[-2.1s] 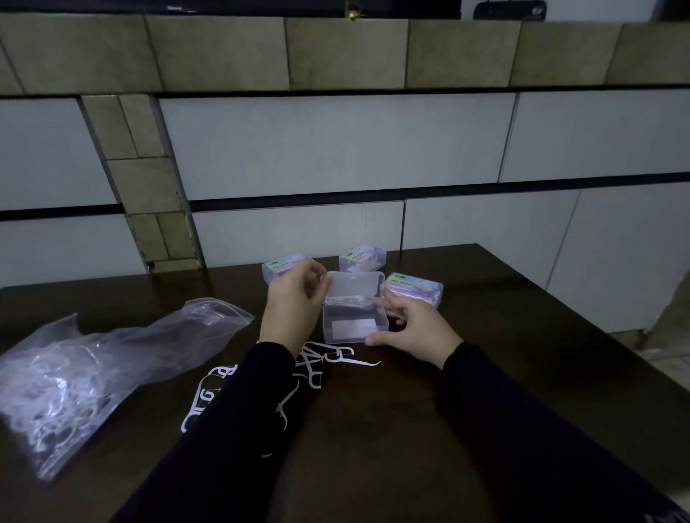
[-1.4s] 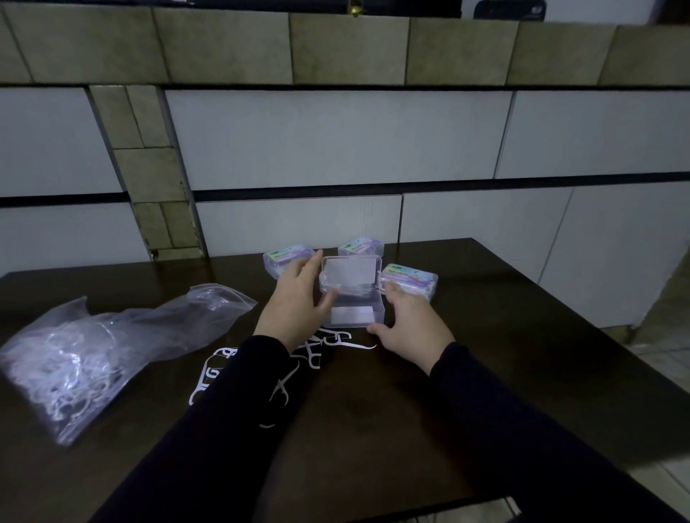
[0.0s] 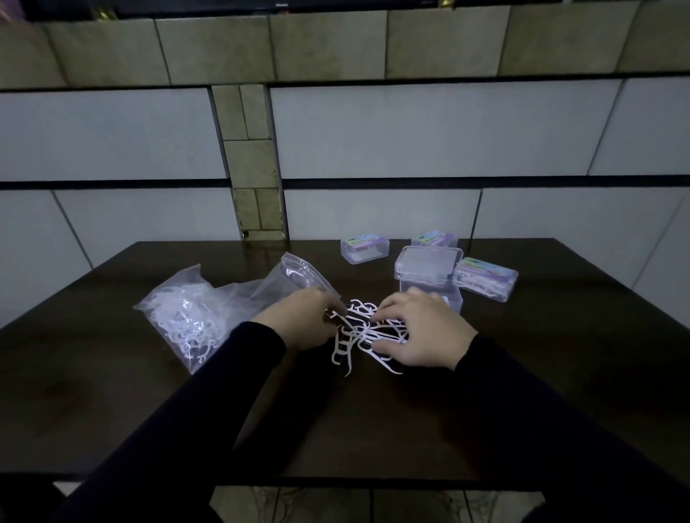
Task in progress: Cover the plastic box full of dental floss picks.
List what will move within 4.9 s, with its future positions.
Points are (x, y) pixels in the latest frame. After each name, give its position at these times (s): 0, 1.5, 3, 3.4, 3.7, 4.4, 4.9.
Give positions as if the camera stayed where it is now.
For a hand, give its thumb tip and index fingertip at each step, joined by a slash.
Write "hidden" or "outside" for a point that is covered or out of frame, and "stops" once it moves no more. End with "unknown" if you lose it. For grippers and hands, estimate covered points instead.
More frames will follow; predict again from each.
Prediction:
bunch of white floss picks: (362, 327) (394, 328) (414, 259) (429, 249) (418, 257) (442, 274) (428, 290)
left hand: (335, 325)/(348, 307) (375, 328)/(382, 318) (395, 258)/(397, 253) (420, 255)/(421, 248) (411, 245)/(416, 238) (434, 276)/(437, 272) (411, 283)/(415, 292)
right hand: (364, 342)/(365, 311) (410, 328)/(406, 310) (440, 266)/(438, 261) (434, 262)/(435, 258) (441, 269)/(441, 264) (438, 282)/(441, 275) (422, 303)/(436, 281)

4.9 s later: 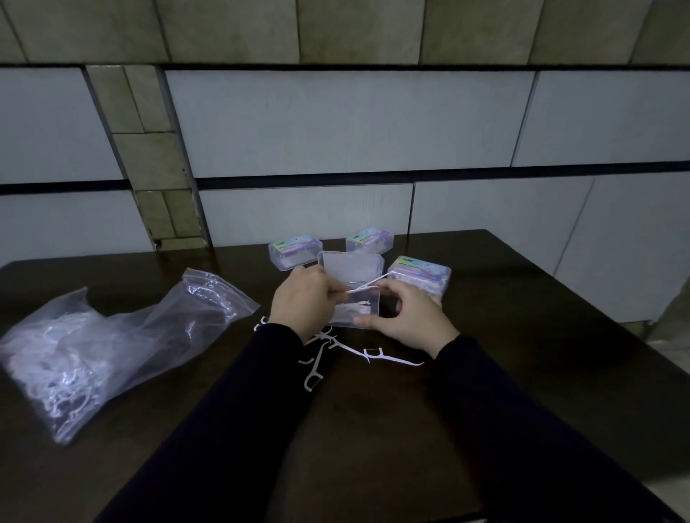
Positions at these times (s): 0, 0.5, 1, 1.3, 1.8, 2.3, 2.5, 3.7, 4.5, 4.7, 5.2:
bunch of white floss picks: (360, 295) (364, 302) (342, 307) stops
small bunch of white floss picks: (326, 341) (326, 341) (326, 341) (326, 341) (300, 348) (296, 351) (299, 353) (313, 349) (322, 278) (327, 265) (340, 275)
left hand: (341, 290)/(347, 299) (364, 302)/(376, 293) (328, 280)/(346, 278) (287, 307)/(310, 305) (279, 342)/(291, 313) (273, 349)/(292, 315) (279, 348)/(294, 327) (291, 344)/(300, 329) (299, 277)/(305, 274) (320, 261)/(329, 265) (334, 281)/(343, 284)
right hand: (351, 313)/(367, 285) (352, 317)/(373, 291) (351, 319)/(372, 286) (359, 326)/(361, 323) (365, 333)/(365, 327) (302, 368)/(333, 316) (324, 351)/(328, 330) (338, 343)/(345, 339) (362, 283)/(365, 291) (352, 283)/(351, 288) (343, 292)/(348, 279)

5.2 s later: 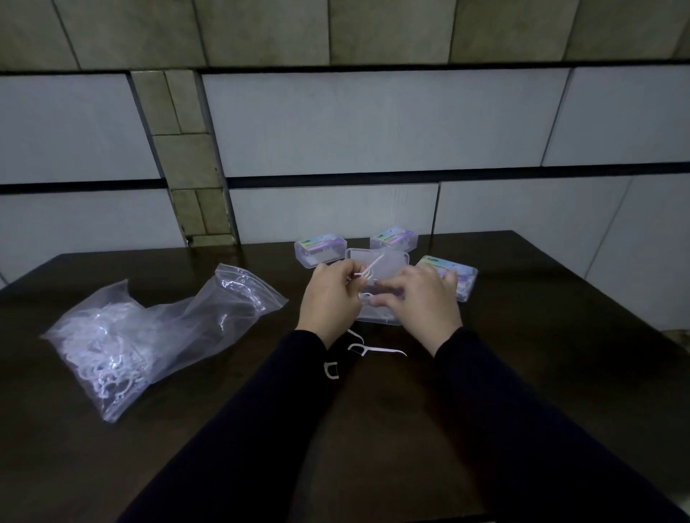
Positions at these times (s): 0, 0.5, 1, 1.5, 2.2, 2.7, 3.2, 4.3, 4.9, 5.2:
small bunch of white floss picks: (369, 272) (383, 295) (394, 300) (387, 302) (373, 304) (373, 304) (373, 304) hidden hidden hidden
few white floss picks: (358, 347) (358, 347) (358, 347) (358, 347) (349, 352) (350, 348) (348, 343) (386, 284) (397, 297) (392, 299)
left hand: (361, 278)/(370, 282) (366, 283)/(371, 280) (381, 294)/(390, 296) (368, 299)/(382, 295) (318, 340)/(356, 324) (329, 338)/(339, 333) (325, 345)/(319, 323) (368, 283)/(372, 278) (396, 291)/(400, 299) (382, 288)/(381, 301)
right hand: (370, 289)/(374, 277) (377, 319)/(397, 269) (390, 315)/(398, 264) (381, 319)/(395, 269) (365, 341)/(367, 340) (380, 343)/(373, 345) (379, 336)/(371, 341) (378, 289)/(392, 280) (390, 304)/(401, 265) (387, 305)/(401, 265)

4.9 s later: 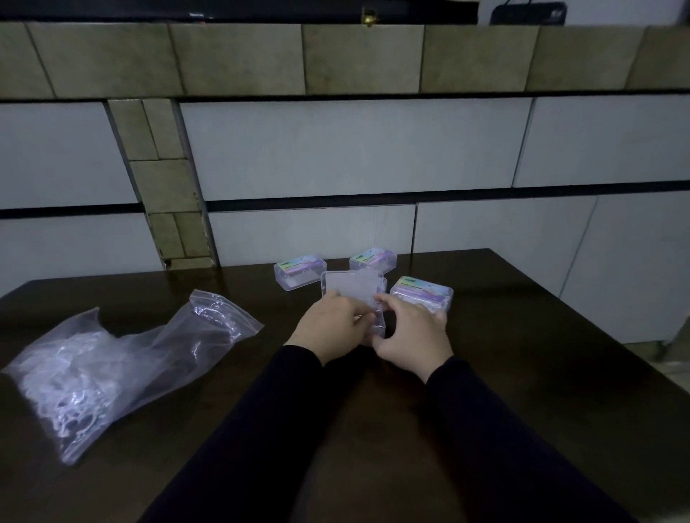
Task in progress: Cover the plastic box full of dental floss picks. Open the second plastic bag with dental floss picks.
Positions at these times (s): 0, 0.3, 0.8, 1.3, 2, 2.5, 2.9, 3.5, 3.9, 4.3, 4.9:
zip bag full of floss picks: (69, 383) (69, 383) (69, 383) (69, 383) (85, 387) (114, 382) (123, 389) (111, 393) (137, 365) (124, 347) (112, 344)
empty clear zip bag: (196, 335) (196, 335) (196, 335) (196, 335) (179, 372) (113, 349) stops
left hand: (372, 313)/(377, 321) (358, 311)/(359, 324) (356, 312)/(360, 318) (246, 309)/(251, 311) (49, 339)/(56, 330) (77, 336)/(54, 333) (60, 334)/(66, 352) (155, 322)/(132, 357) (177, 348)/(158, 367) (172, 323)/(181, 335) (176, 318)/(179, 329)
right hand: (367, 327)/(377, 287) (364, 328)/(377, 287) (363, 329)/(377, 289) (250, 356)/(257, 340) (73, 374)/(87, 376) (120, 335)/(138, 337) (129, 336)/(161, 353) (164, 322)/(158, 318) (172, 310)/(177, 308) (169, 305)/(171, 323) (171, 301)/(160, 315)

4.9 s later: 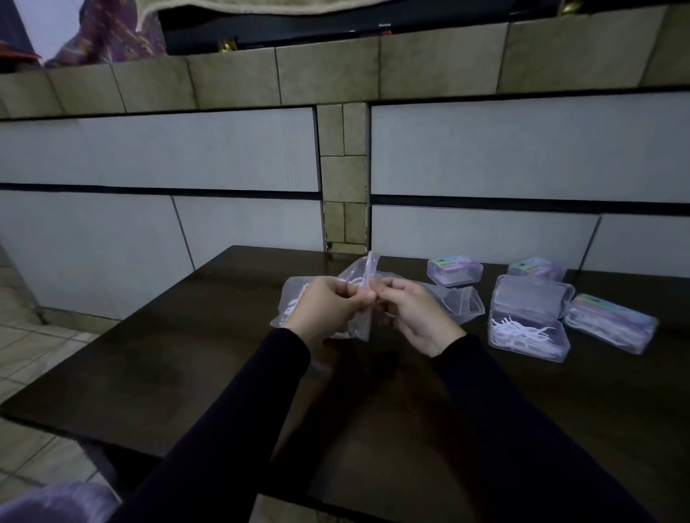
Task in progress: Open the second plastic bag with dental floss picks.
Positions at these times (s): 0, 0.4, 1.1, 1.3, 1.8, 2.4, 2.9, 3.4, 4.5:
zip bag full of floss picks: (329, 304) (345, 309) (353, 312) (355, 316) (353, 311) (351, 306) (346, 305) (347, 332) (380, 323)
left hand: (376, 293)/(375, 302) (372, 281)/(372, 299) (375, 294)/(370, 308) (383, 300)/(377, 310) (374, 295)/(376, 296) (353, 279)/(360, 293) (325, 266)/(326, 286) (317, 300)/(305, 293) (337, 281)/(337, 286)
right hand: (370, 277)/(359, 288) (373, 283)/(360, 290) (374, 287)/(359, 292) (376, 294)/(360, 295) (374, 292)/(360, 302) (372, 291)/(367, 309) (390, 308)/(402, 318) (368, 311)/(374, 322) (433, 306)/(426, 313)

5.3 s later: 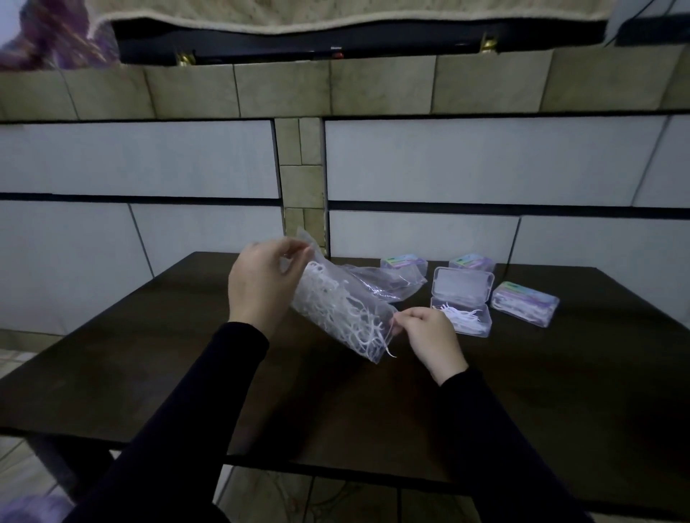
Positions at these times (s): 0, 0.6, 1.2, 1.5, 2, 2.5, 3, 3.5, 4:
zip bag full of floss picks: (340, 305) (344, 303) (345, 322) (335, 330) (323, 319) (320, 320) (309, 318) (315, 313) (307, 320)
heap of white floss picks: hidden (400, 361) (400, 361) (384, 348) (407, 356) (383, 346) (392, 353) (423, 353) (429, 349)
left hand: (307, 249)/(304, 242) (322, 232)/(315, 232) (306, 271)/(317, 260) (320, 350)/(321, 298) (301, 303)/(298, 291) (308, 293)/(302, 286) (292, 295)/(286, 290) (305, 286)/(301, 282) (292, 297)/(289, 294)
right hand: (395, 312)/(386, 329) (389, 317)/(381, 330) (387, 315)/(371, 313) (355, 335)/(357, 314) (373, 328)/(363, 313) (340, 344)/(339, 308) (367, 324)/(352, 301) (335, 334)/(340, 321) (332, 328)/(329, 302)

